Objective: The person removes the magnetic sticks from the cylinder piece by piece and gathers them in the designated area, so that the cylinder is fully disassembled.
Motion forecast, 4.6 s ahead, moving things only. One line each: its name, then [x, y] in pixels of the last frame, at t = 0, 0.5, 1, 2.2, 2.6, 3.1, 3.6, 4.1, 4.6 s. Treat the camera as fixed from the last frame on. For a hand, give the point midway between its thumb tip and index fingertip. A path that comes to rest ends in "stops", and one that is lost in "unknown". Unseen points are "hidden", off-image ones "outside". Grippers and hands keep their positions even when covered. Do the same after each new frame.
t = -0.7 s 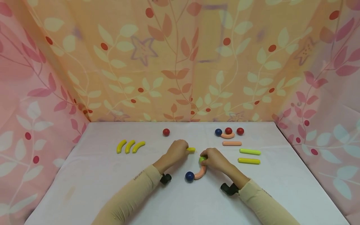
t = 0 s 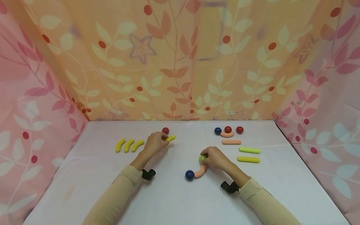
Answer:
yellow curved magnetic stick: [169, 139] [152, 141] [145, 146] [147, 146] [145, 147] stops
left hand: [168, 141] [150, 144] [141, 148] [146, 144] [156, 146] [172, 154] [187, 171] [190, 176] [188, 175]
right hand: [201, 161] [200, 161] [201, 161] [201, 161] [200, 160] [197, 159] [197, 161] [192, 175] [191, 176]

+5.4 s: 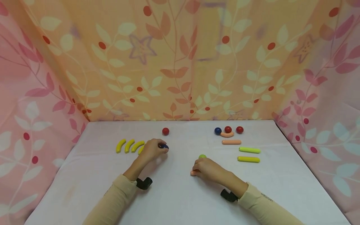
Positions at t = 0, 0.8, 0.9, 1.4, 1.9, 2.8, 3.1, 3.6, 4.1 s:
dark blue ball: [163, 147] [155, 133] [155, 133] [154, 134] [153, 137] stops
light green ball: [202, 157] [202, 157] [202, 157] [202, 157] [202, 158] [202, 159] [201, 159] [202, 159] [203, 143]
pink curved magnetic stick: [195, 173] [194, 173] [194, 173] [194, 173] [197, 172] [197, 172] [199, 171] stops
left hand: [167, 148] [156, 133] [155, 133] [155, 133] [155, 133] [189, 159] [198, 170] [199, 174] [199, 174]
right hand: [193, 176] [193, 176] [193, 176] [192, 175] [194, 168] [199, 159] [199, 159] [200, 159] [201, 143]

